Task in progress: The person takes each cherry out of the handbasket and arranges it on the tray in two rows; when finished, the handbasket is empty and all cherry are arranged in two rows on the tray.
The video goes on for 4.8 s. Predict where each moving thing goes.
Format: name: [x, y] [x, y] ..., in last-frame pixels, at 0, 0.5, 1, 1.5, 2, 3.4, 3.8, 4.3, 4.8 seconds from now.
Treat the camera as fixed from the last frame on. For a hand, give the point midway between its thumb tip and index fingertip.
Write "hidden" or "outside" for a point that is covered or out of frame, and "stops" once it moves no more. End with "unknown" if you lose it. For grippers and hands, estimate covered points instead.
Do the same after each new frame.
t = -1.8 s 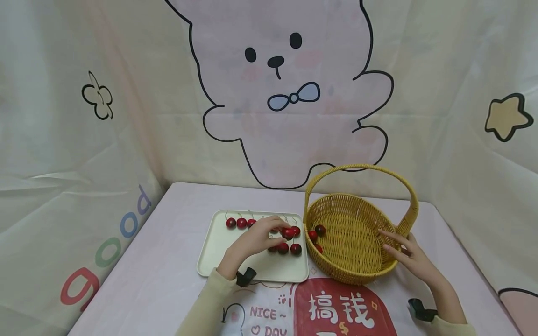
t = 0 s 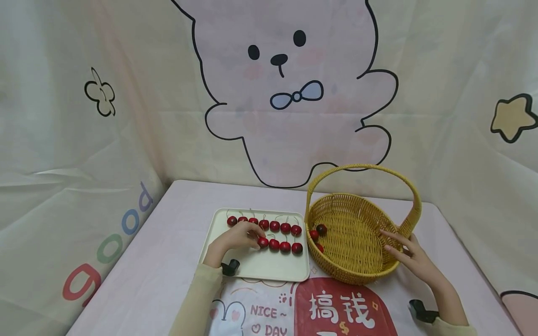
dark red cherry: [322, 230] [322, 230] [322, 230] [322, 230] [322, 230] hidden hidden [329, 232] [334, 233]
left hand: [265, 245] [265, 244] [268, 239] [290, 240] [322, 240] [339, 235] [335, 234] [336, 240] [344, 240]

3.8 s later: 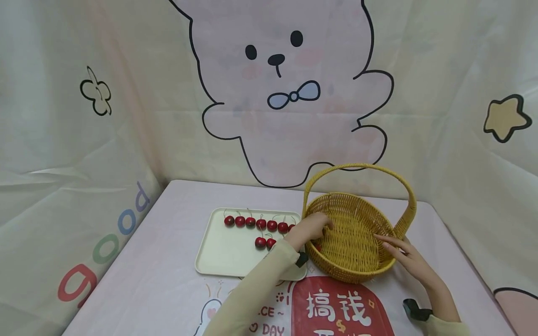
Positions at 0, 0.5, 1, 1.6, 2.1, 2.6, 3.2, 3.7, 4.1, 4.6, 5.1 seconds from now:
dark red cherry: hidden [326, 231] [331, 232] [332, 234] [316, 233] [295, 234] [266, 233] [251, 234] [249, 239] stops
left hand: [332, 233] [332, 239] [341, 239] [342, 239] [324, 236] [304, 237] [273, 235] [257, 237] [253, 242] stops

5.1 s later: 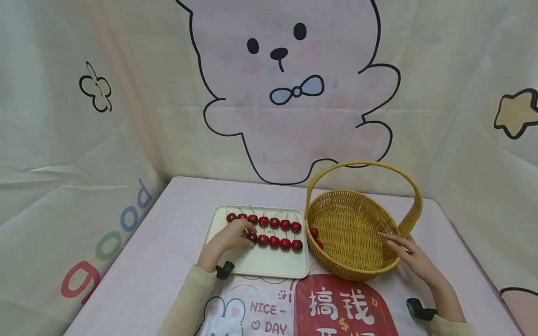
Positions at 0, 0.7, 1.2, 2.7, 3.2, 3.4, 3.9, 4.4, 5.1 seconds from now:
red cherry: [314, 232] [314, 232] [314, 232] hidden hidden hidden hidden hidden [326, 240]
left hand: [258, 240] [262, 237] [283, 236] [333, 237] [330, 237] [328, 233] [326, 236] [327, 242] [335, 246]

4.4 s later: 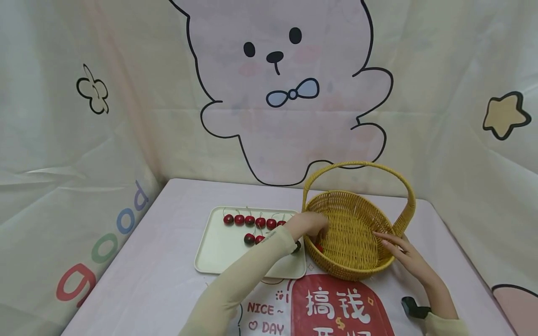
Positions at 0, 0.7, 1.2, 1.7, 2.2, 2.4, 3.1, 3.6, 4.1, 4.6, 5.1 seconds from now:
red cherry: hidden [323, 240] [325, 239] [319, 235] [303, 230] [297, 230] [279, 228] [261, 229] [247, 227] [239, 230] [238, 233]
left hand: [324, 242] [331, 245] [333, 243] [326, 240] [310, 234] [304, 234] [286, 234] [269, 232] [253, 229] [245, 232] [244, 237]

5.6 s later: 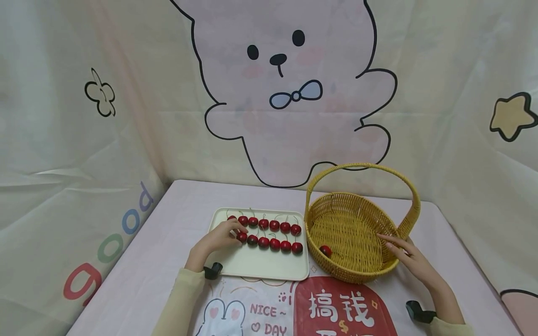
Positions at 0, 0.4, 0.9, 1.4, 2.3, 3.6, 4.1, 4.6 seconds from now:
left hand: [247, 240] [247, 240] [250, 235] [261, 233] [301, 233] [334, 247] [333, 254] [335, 254]

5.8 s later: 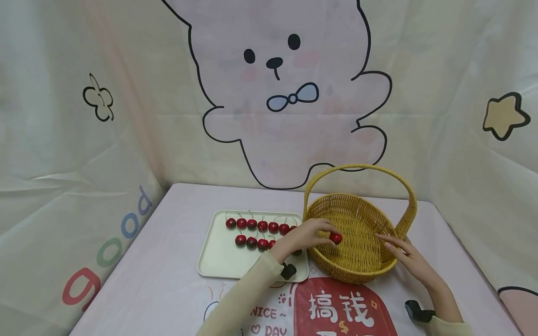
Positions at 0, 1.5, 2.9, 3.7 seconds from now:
red cherry: [335, 238] [276, 231] [229, 234] [231, 239]
left hand: [343, 242] [281, 235] [235, 236] [236, 241]

